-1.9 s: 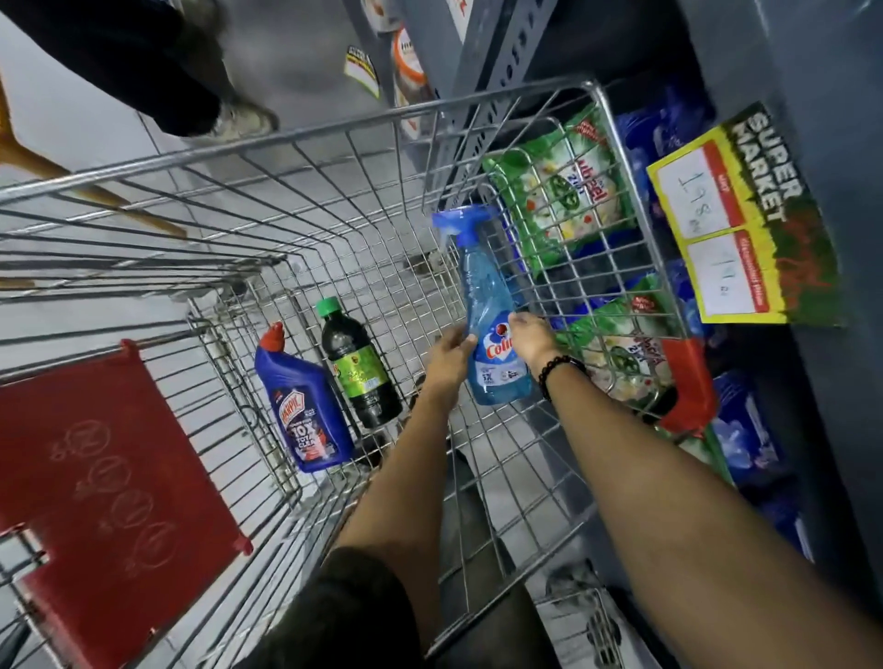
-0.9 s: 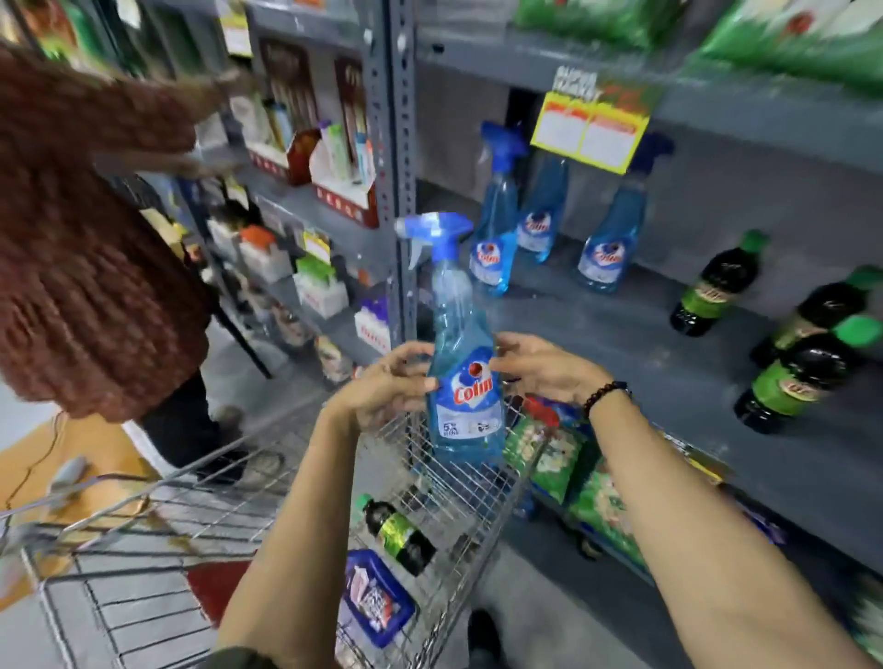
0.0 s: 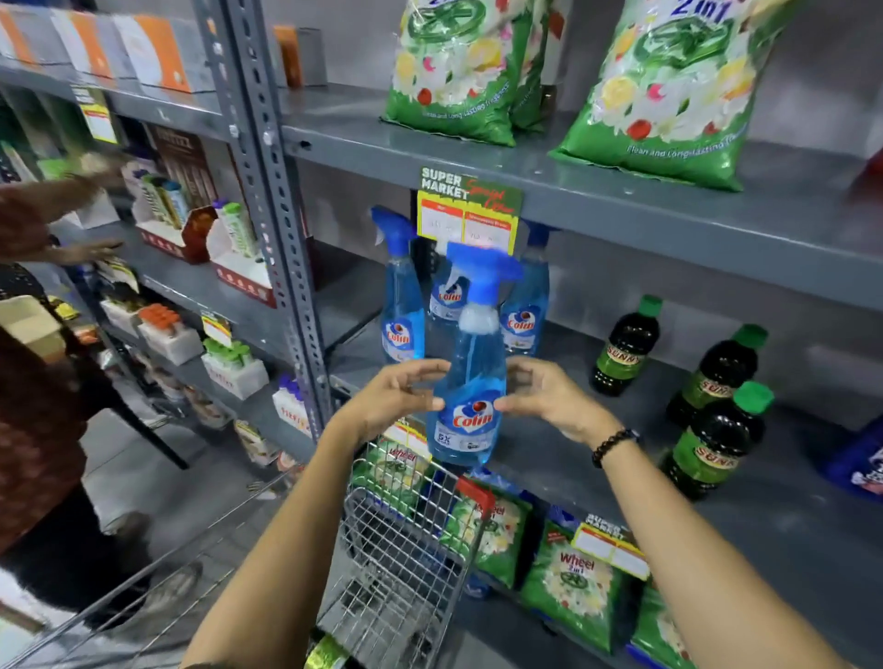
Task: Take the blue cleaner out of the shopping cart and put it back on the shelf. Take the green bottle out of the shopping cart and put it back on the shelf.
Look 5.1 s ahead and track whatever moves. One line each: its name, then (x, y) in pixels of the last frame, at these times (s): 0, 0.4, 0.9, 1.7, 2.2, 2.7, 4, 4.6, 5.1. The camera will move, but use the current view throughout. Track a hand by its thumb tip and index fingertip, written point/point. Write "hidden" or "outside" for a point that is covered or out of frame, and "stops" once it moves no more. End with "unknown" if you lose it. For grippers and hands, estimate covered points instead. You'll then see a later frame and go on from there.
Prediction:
blue Colin spray bottle: (473, 370) (490, 342) stops
dark Sunny bottle with green cap and label: (328, 654) (328, 654) (328, 654) (328, 654) (325, 655) (328, 642) (655, 395) (612, 401) (615, 407)
left hand: (440, 411)/(451, 370) (465, 361)/(469, 332) (432, 393)/(427, 369) outside outside (335, 667)/(325, 667) (617, 461)/(629, 372) (592, 435)/(600, 395) (582, 458)/(575, 402)
right hand: (498, 411)/(491, 378) (502, 369)/(506, 348) (500, 387)/(520, 359) (338, 625)/(344, 619) (323, 628)/(326, 643) (329, 624)/(332, 630) (717, 393)/(654, 325) (624, 409)/(627, 374) (624, 428)/(635, 402)

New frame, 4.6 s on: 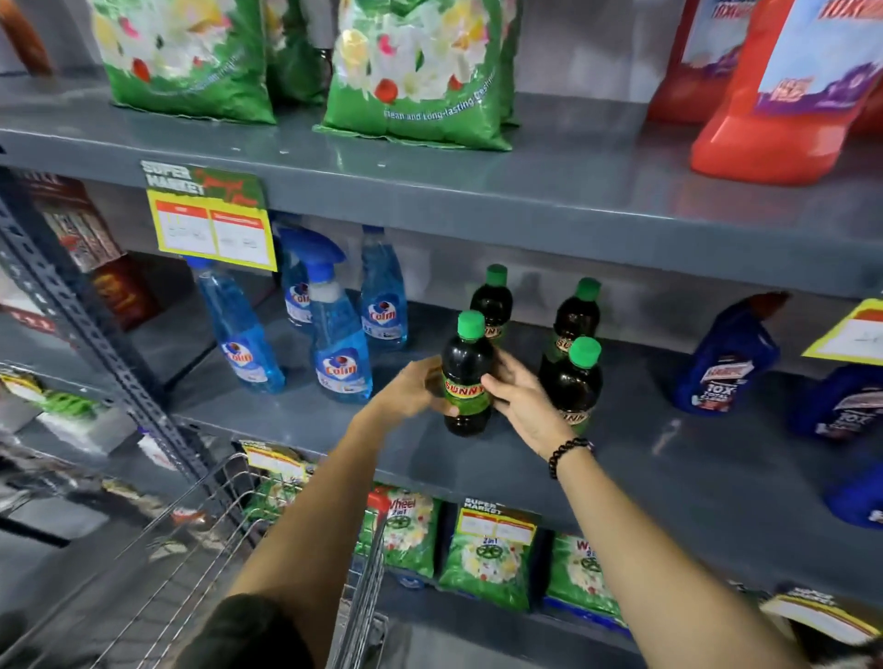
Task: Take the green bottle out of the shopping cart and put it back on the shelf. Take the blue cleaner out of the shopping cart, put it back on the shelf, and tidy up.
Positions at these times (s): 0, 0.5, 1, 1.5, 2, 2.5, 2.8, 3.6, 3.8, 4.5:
blue Harpic bottle with red cap: outside outside outside outside outside outside outside (485, 349) (630, 400) (755, 442)
left hand: (455, 417)/(461, 373) (451, 442)/(441, 385) (224, 652)/(205, 624) outside outside outside outside (387, 442)/(404, 341) (538, 469)/(567, 386) (709, 469)/(705, 426)
right hand: (479, 384)/(478, 348) (482, 403)/(493, 373) (270, 534)/(288, 510) outside outside outside outside (582, 425)/(552, 332) (688, 468)/(662, 385) (787, 477)/(780, 439)

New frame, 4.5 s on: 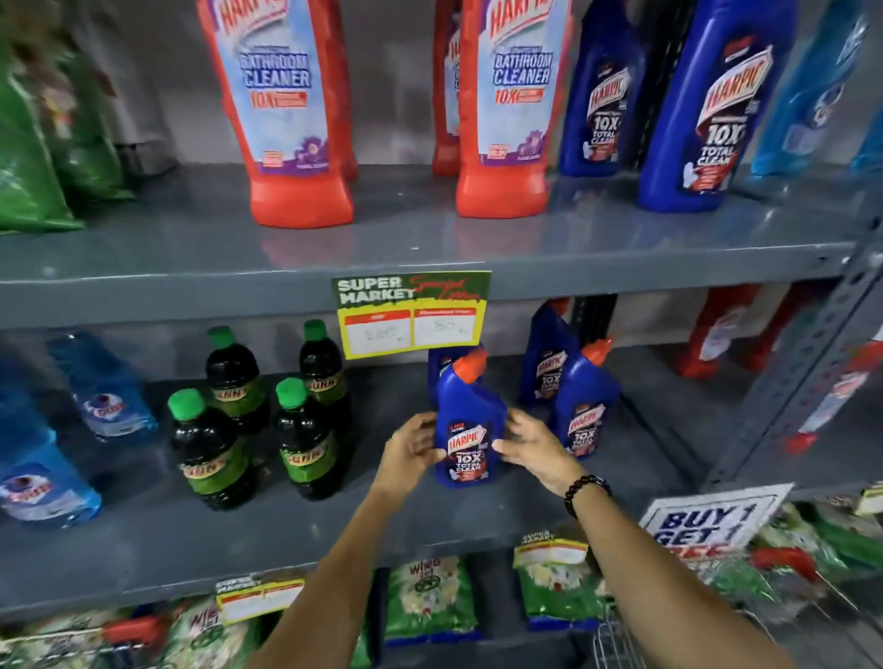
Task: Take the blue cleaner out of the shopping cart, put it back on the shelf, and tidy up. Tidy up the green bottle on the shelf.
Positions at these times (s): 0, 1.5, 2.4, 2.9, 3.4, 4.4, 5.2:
left hand: (438, 461)/(434, 424) (494, 479)/(432, 452) (500, 465)/(432, 456) (501, 465)/(434, 458) (500, 467)/(434, 458) (238, 532)/(193, 527) (232, 496)/(200, 477)
right hand: (492, 446)/(486, 416) (544, 457)/(614, 439) (542, 459)/(601, 437) (544, 460)/(596, 441) (544, 461)/(595, 439) (313, 511)/(371, 471) (291, 496)/(324, 463)

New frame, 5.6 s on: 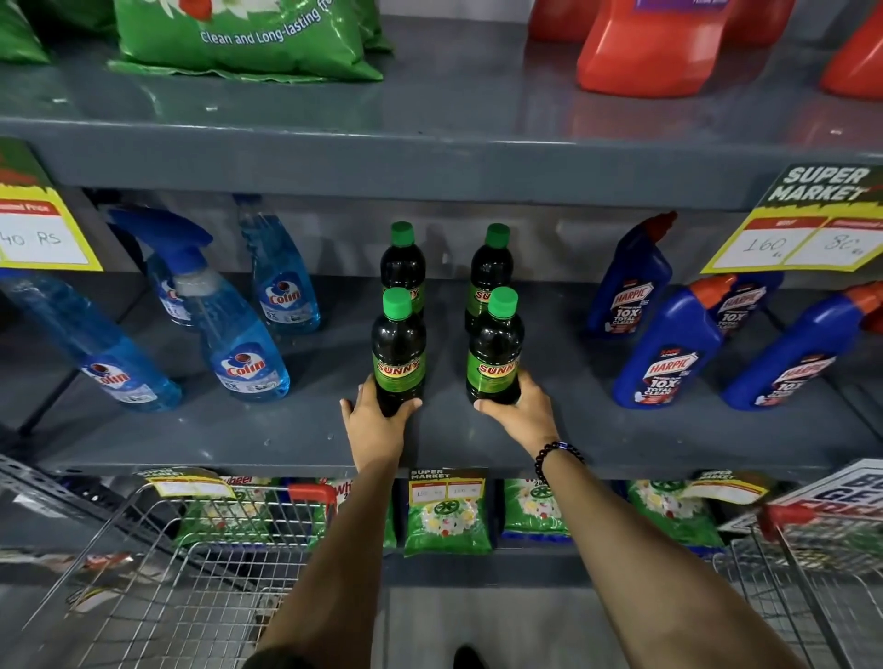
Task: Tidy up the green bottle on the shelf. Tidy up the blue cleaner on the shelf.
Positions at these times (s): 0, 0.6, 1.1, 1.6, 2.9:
left hand: (414, 394)/(379, 374) (355, 449)/(304, 421) (218, 438)/(167, 428) (189, 397)/(126, 389) (182, 397)/(113, 388)
right hand: (475, 403)/(495, 373) (458, 438)/(512, 413) (278, 429)/(311, 382) (253, 403)/(265, 384) (247, 408)/(263, 392)

